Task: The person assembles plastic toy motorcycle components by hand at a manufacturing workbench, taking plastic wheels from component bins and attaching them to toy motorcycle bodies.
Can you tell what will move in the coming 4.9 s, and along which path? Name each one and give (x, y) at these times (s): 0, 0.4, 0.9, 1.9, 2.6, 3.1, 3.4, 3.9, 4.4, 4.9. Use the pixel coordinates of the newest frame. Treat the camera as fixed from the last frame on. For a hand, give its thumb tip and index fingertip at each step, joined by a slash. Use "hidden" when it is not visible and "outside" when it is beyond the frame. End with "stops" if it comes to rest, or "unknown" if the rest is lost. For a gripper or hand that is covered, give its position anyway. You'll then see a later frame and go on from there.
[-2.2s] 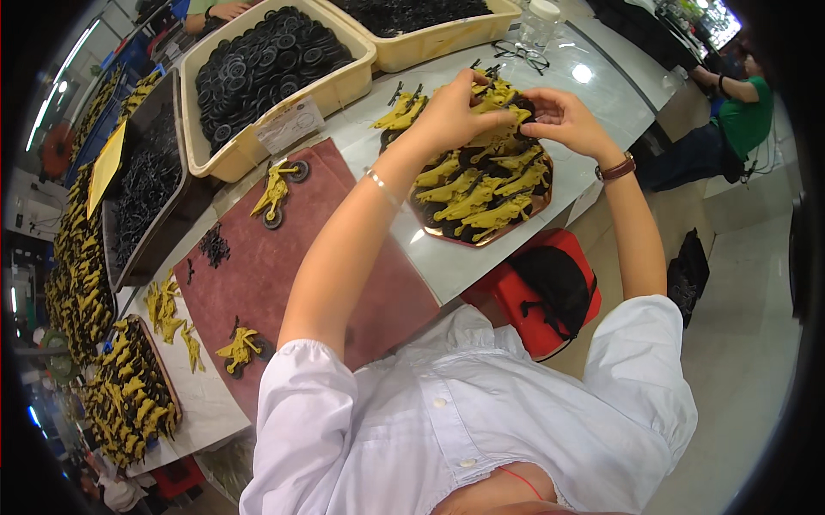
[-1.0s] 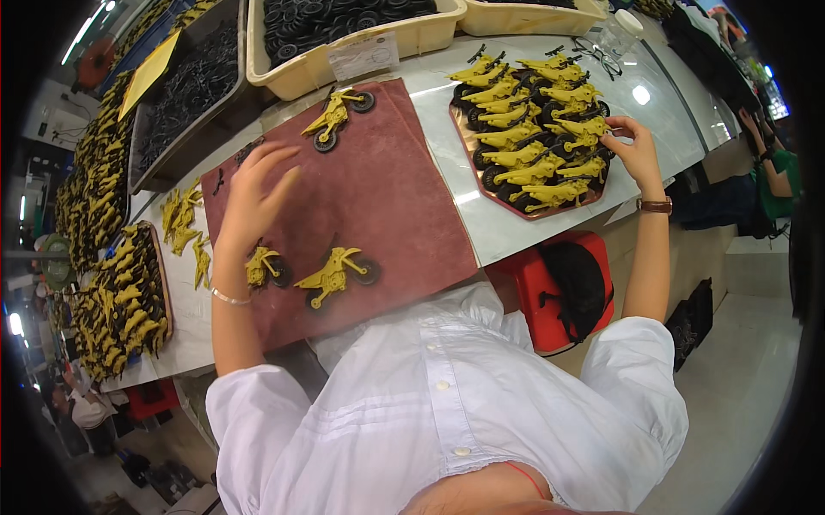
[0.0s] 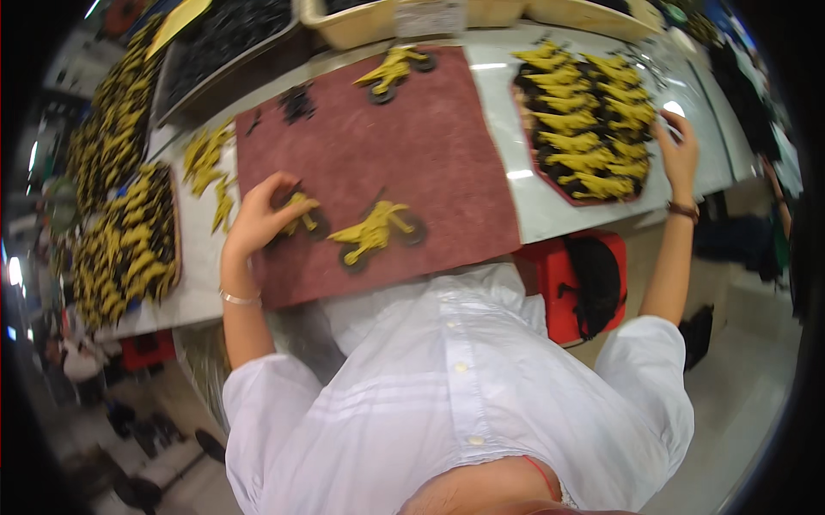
yellow toy motorcycle: (375, 230) (377, 229) (390, 209) (642, 129) (635, 141) (635, 141) (635, 141) hidden hidden hidden
yellow toy motorcycle: (298, 212) (285, 218) (370, 202) (404, 175) (404, 168) (498, 176) (643, 121) (626, 142) stops
yellow toy motorcycle: (393, 71) (393, 71) (393, 71) (393, 71) (393, 71) (393, 71) (384, 74) (384, 74) (437, 48) (632, 108)
left hand: (309, 207)/(298, 191) (300, 194)/(297, 180) (373, 197)/(378, 172) (375, 188)/(380, 161) (379, 173)/(385, 151) (455, 149)/(458, 127) (366, 81)/(355, 59) (371, 84)/(368, 67) (418, 58)/(415, 40) (619, 113)/(626, 98)
right hand: (658, 124)/(662, 113) (405, 224)/(409, 183) (412, 216)/(402, 174) (649, 143)/(658, 112) (668, 144)/(671, 132) (510, 197)/(512, 162) (662, 144)/(668, 117) (647, 150)/(647, 125) (649, 159)/(653, 136) (646, 158)/(650, 137)

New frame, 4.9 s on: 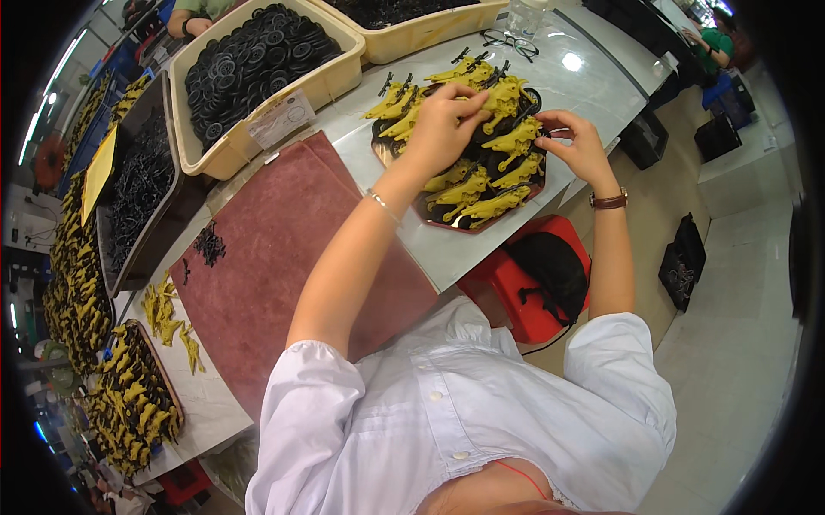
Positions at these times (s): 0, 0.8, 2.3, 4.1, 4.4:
bunch of yellow motorcycle bodies: hidden hidden hidden (305, 471) (296, 489)
left hand: (486, 117)/(488, 97) (380, 160)/(380, 157) (252, 464)/(248, 474) (311, 464)/(295, 475) (296, 490)/(281, 496)
right hand: (540, 142)/(536, 118) (550, 192)/(553, 179) (361, 253)/(353, 244) (322, 293)/(311, 284) (318, 296)/(308, 287)

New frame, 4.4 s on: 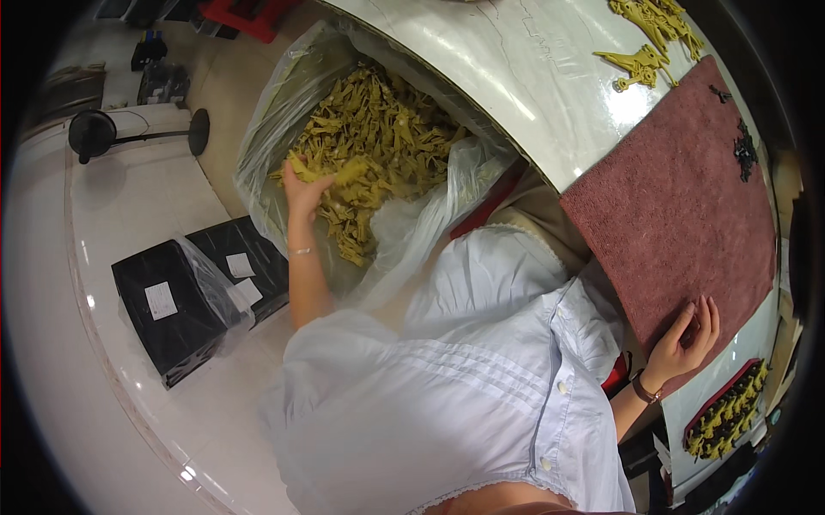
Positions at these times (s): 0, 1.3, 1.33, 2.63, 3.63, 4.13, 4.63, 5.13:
bunch of yellow motorcycle bodies: (329, 173) (694, 204) stops
bunch of yellow motorcycle bodies: hidden hidden hidden hidden (383, 124) (418, 94) (717, 264) (711, 275)
left hand: (333, 179)/(309, 157) (415, 112)/(388, 95) (423, 119)/(391, 98) (434, 145)/(411, 117) (401, 155)/(377, 129) (459, 140)/(414, 59) (697, 298)/(740, 292) (396, 124)/(386, 107)
right hand: (694, 307)/(704, 298) (701, 312)/(713, 298) (701, 311)/(713, 297) (697, 315)/(711, 303) (694, 311)/(708, 298) (692, 308)/(705, 296) (714, 346)/(724, 319) (701, 314)/(714, 305)

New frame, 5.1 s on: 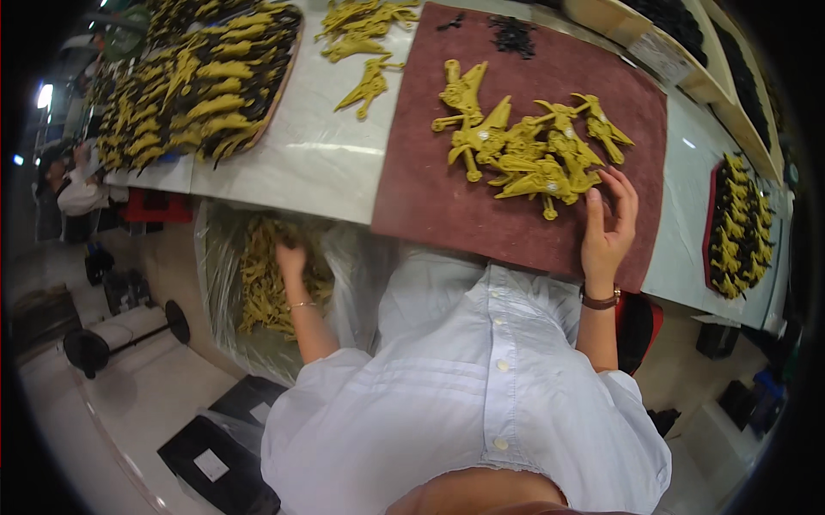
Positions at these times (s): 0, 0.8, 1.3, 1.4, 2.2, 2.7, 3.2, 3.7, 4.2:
bunch of yellow motorcycle bodies: (552, 161) (552, 161) (552, 161) (552, 161) (552, 161) (552, 161) (542, 162) (536, 162) (573, 163)
bunch of yellow motorcycle bodies: hidden hidden hidden hidden (238, 256) (469, 128) (435, 174) (426, 162) (466, 176)
left hand: (296, 239)/(284, 231) (349, 238)/(337, 235) (350, 249)/(337, 244) (346, 253)/(334, 246) (247, 273)/(226, 263) (436, 144)/(445, 112) (458, 203)/(434, 121) (429, 170)/(430, 130) (460, 164)/(456, 107)
right hand: (594, 194)/(602, 175) (607, 190)/(613, 172) (606, 190)/(613, 172) (605, 190)/(612, 172) (602, 191)/(606, 174) (590, 195)/(598, 178) (580, 200)/(585, 177) (566, 212)/(566, 189) (598, 218)/(608, 209)

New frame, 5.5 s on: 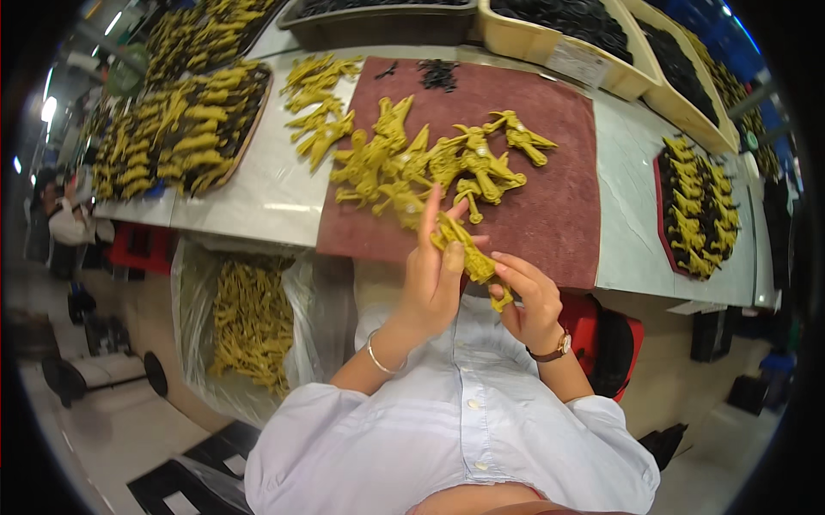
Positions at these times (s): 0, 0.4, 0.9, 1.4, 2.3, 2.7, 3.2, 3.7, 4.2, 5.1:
yellow plastic motorcycle body: (467, 254) (498, 244) (587, 135) (616, 148) (651, 157) stops
yellow plastic motorcycle body: (490, 169) (490, 169) (526, 171) (549, 94) (561, 95) stops
yellow plastic motorcycle body: (521, 136) (521, 136) (521, 136) (521, 136) (551, 96) (563, 141) (571, 153) (592, 136) (587, 126) (550, 137)
left hand: (454, 240)/(430, 187) (486, 248)/(479, 182) (517, 145)/(515, 105) (539, 91)/(522, 67) (557, 129)/(550, 109) (558, 122)/(567, 125) (554, 127)/(550, 137) (555, 121)/(548, 110) (511, 188)/(519, 164) (507, 198)/(520, 181)
right hand: (498, 281)/(501, 263) (510, 282)/(512, 247) (599, 169)/(588, 153) (621, 180)/(625, 157) (583, 164)/(596, 131) (564, 189)/(572, 172) (586, 176)/(588, 160) (637, 152)/(639, 132) (596, 149)/(600, 125) (554, 152)/(552, 141)

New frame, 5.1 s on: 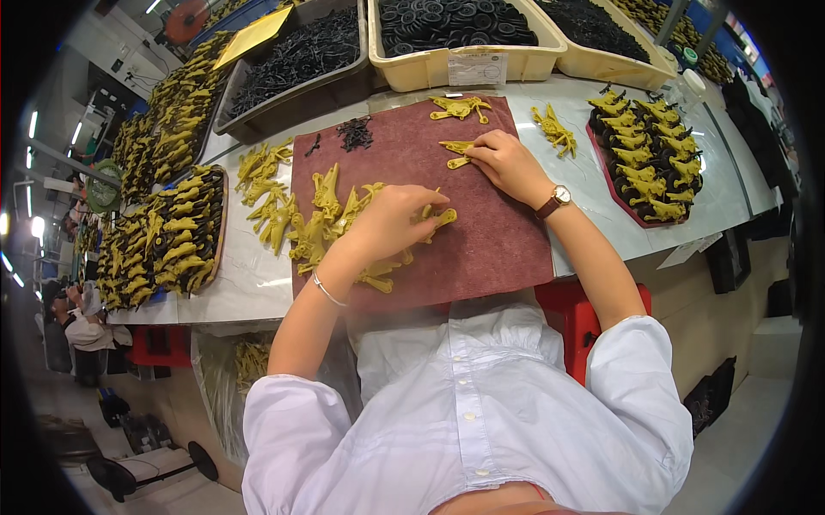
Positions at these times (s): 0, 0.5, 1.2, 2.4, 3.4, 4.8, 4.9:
yellow plastic motorcycle body: (556, 130) (556, 130) (556, 130) (556, 130) (543, 120) (529, 119) (529, 119)
yellow plastic motorcycle body: (432, 221) (432, 220) (441, 238) (468, 231) (486, 187) stops
yellow plastic motorcycle body: hidden hidden hidden (393, 211) (393, 211) (462, 232) (462, 229)
left hand: (436, 226)/(444, 206) (446, 206)/(445, 187) (433, 193)/(447, 183) (448, 206)/(454, 210) (478, 192)/(466, 185) (437, 247)/(426, 201) (433, 244)/(414, 199)
right hand: (477, 163)/(472, 154) (475, 163)/(468, 151) (459, 231)/(461, 192) (480, 261)/(485, 231) (558, 143)/(549, 113) (471, 253)/(469, 214) (471, 252)/(472, 216)

